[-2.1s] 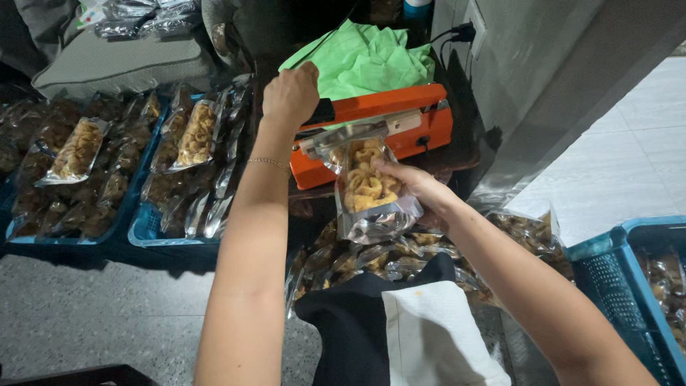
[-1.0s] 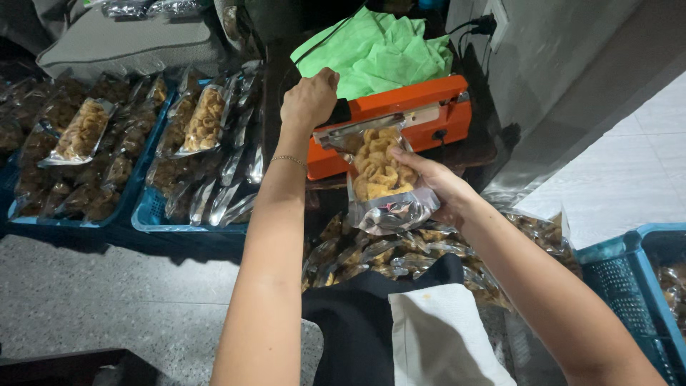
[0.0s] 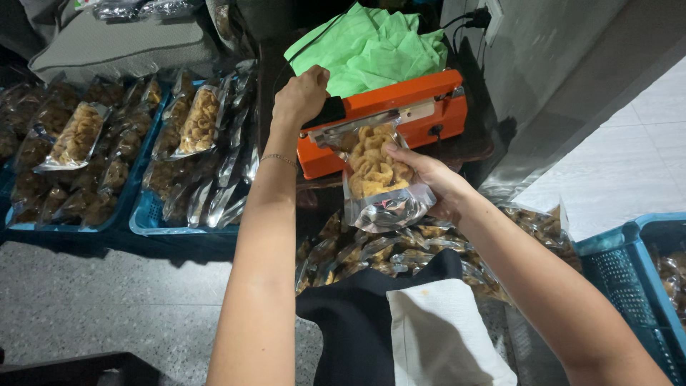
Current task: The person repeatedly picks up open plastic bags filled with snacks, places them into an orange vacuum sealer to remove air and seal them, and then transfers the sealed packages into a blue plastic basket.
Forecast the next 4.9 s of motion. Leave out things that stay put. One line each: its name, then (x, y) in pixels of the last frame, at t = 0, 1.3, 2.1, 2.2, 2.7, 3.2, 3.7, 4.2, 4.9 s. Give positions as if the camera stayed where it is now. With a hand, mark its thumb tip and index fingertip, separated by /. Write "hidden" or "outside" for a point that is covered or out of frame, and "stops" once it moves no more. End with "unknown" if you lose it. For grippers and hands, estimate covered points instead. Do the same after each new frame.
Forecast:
orange sealer lever with black handle: (379, 99) (376, 84) (369, 72) stops
clear pouch of yellow snacks: (377, 170) (389, 189) (517, 245) (529, 255) outside outside outside outside outside
left hand: (325, 72)/(324, 75) (345, 32)/(347, 22) (490, 188)/(490, 170) (509, 195)/(509, 191) outside (572, 267)/(572, 260) (542, 257)/(541, 249) (535, 261)/(535, 251) (591, 284)/(599, 251)
right hand: (390, 148)/(376, 160) (399, 181)/(391, 188) (517, 262)/(520, 218) (530, 276)/(531, 226) outside outside outside outside (623, 300)/(620, 289)

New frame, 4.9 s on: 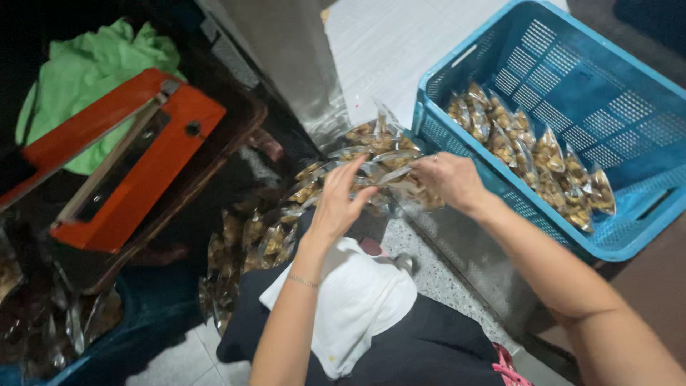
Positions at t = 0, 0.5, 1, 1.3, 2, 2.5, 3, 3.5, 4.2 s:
orange sealer lever with black handle: (73, 133) (73, 133) (113, 131) (125, 125) (136, 134) (138, 131) (143, 130) (140, 131) (135, 134)
clear pouch of yellow snacks: (412, 188) (260, 224) (143, 254) (116, 242) (122, 224) (113, 232) stops
left hand: (372, 191)/(362, 159) (190, 195)/(195, 182) outside outside outside/(1, 173) outside/(15, 173) (6, 162)/(23, 174) outside/(18, 171) outside/(16, 176)
right hand: (422, 176)/(416, 168) (278, 220)/(261, 177) (132, 238)/(147, 232) (96, 222)/(114, 221) (98, 198)/(122, 208) (91, 206)/(108, 217) (91, 204)/(122, 211) (86, 207)/(115, 214) (88, 209)/(127, 213)

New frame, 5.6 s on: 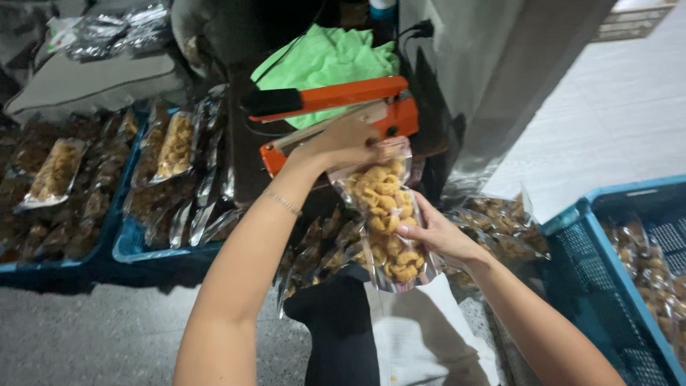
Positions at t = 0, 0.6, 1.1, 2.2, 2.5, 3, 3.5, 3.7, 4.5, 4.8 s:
orange sealer lever with black handle: (327, 96) (327, 96) (327, 96) (327, 96) (327, 96) (327, 96) (327, 96) (327, 96) (324, 112) (326, 106)
clear pouch of yellow snacks: (387, 214) (523, 248) outside (651, 226) (650, 225) (650, 225) (650, 225) (650, 225) hidden hidden
clear pouch of yellow snacks: hidden hidden hidden hidden hidden (477, 260) (509, 276) (512, 276) (353, 223) (329, 185)
left hand: (386, 152)/(373, 149) (531, 225)/(543, 216) (645, 236)/(665, 206) (487, 221)/(482, 209) (483, 218)/(478, 206) (488, 229)/(486, 216) (503, 272)/(510, 239) (489, 254)/(501, 238) (268, 84)/(269, 83) (269, 70)/(263, 70)
right hand: (397, 226)/(393, 192) (566, 251)/(570, 210) outside (672, 221)/(672, 216) (674, 211)/outside (486, 280)/(496, 261) (519, 279)/(521, 269) (523, 254)/(518, 241) (358, 197)/(343, 205) (336, 164)/(324, 173)

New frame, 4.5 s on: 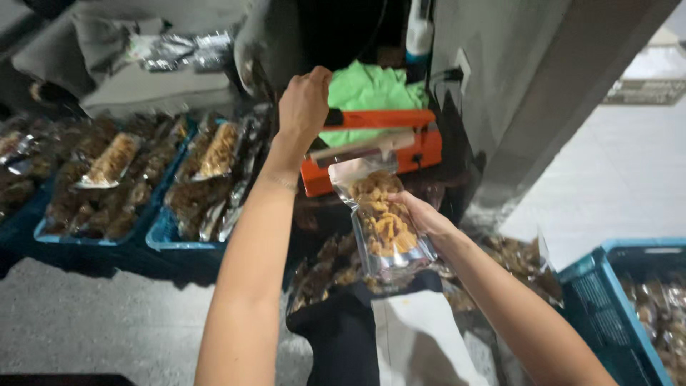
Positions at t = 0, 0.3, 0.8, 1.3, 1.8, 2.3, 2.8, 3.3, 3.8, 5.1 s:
orange sealer lever with black handle: (364, 118) (365, 113) (364, 120) (367, 119) (367, 121) (369, 121) (369, 121) (367, 121) (357, 97) (357, 97)
clear pouch of yellow snacks: (382, 220) (364, 182) (364, 174) (367, 174) (367, 175) (368, 174) (369, 175) (368, 181) (385, 207) outside
left hand: (326, 82)/(327, 82) (326, 72)/(320, 72) (320, 90)/(315, 92) (320, 91)/(316, 95) (323, 94)/(318, 96) (324, 97)/(319, 97) (323, 98)/(319, 97) (322, 94)/(318, 95) (405, 111)/(400, 92) (564, 248)/(572, 234)
right hand: (390, 195)/(375, 202) (374, 163)/(360, 170) (370, 152)/(358, 161) (370, 151)/(356, 158) (370, 150)/(358, 159) (369, 150)/(360, 160) (370, 152)/(359, 160) (373, 157)/(362, 162) (395, 194)/(389, 179) outside

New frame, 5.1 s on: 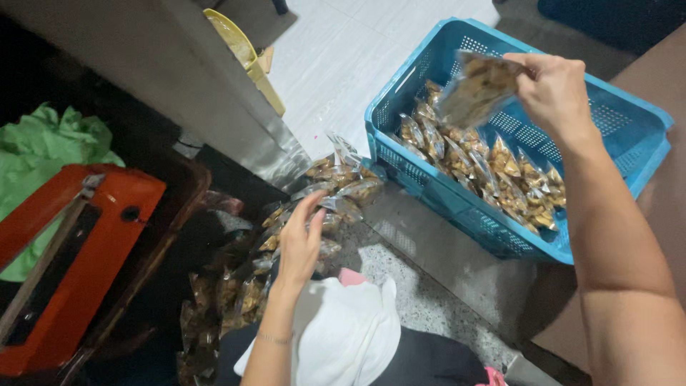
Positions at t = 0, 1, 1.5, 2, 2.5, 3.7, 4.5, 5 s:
orange sealer lever with black handle: (21, 220) (21, 220) (21, 220) (21, 220) (21, 220) (67, 228) (83, 219) (85, 217)
clear pouch of yellow snacks: (479, 88) (464, 105) stops
clear pouch of yellow snacks: (343, 208) (343, 208) (343, 208) (351, 222) (235, 283) (129, 293) stops
left hand: (319, 213)/(316, 193) (304, 224)/(297, 212) (314, 231)/(304, 214) (319, 243)/(319, 219) (80, 335)/(93, 318) outside outside outside
right hand: (526, 74)/(508, 58) (463, 78)/(468, 56) (352, 215)/(351, 200) (342, 219)/(337, 210) (188, 353)/(174, 306) outside/(36, 342) outside/(28, 350) outside/(40, 339)

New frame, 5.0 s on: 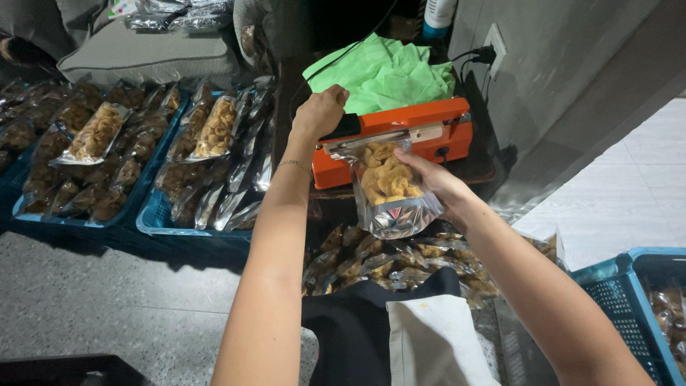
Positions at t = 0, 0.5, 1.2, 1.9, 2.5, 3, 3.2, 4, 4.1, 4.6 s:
orange sealer lever with black handle: (392, 119) (391, 119) (388, 117) (375, 91) stops
clear pouch of yellow snacks: (389, 183) (389, 184) (389, 188) (461, 229) (652, 292) outside outside outside stops
clear pouch of yellow snacks: (580, 283) (580, 283) (580, 283) (580, 283) (580, 283) (580, 283) (580, 283) (580, 283) (580, 283) (568, 289)
left hand: (346, 92)/(343, 95) (345, 93)/(341, 95) (343, 90)/(341, 87) (457, 178)/(454, 164) (679, 268)/outside (565, 282)/(570, 268) (567, 284)/(572, 269) (550, 280)/(553, 263) (545, 281)/(548, 265) (556, 292)/(562, 275)
right hand: (399, 152)/(386, 166) (398, 152)/(383, 166) (399, 161)/(385, 170) (487, 240)/(476, 198) outside outside outside (684, 317)/outside (606, 301)/(612, 278) (578, 308)/(578, 302)

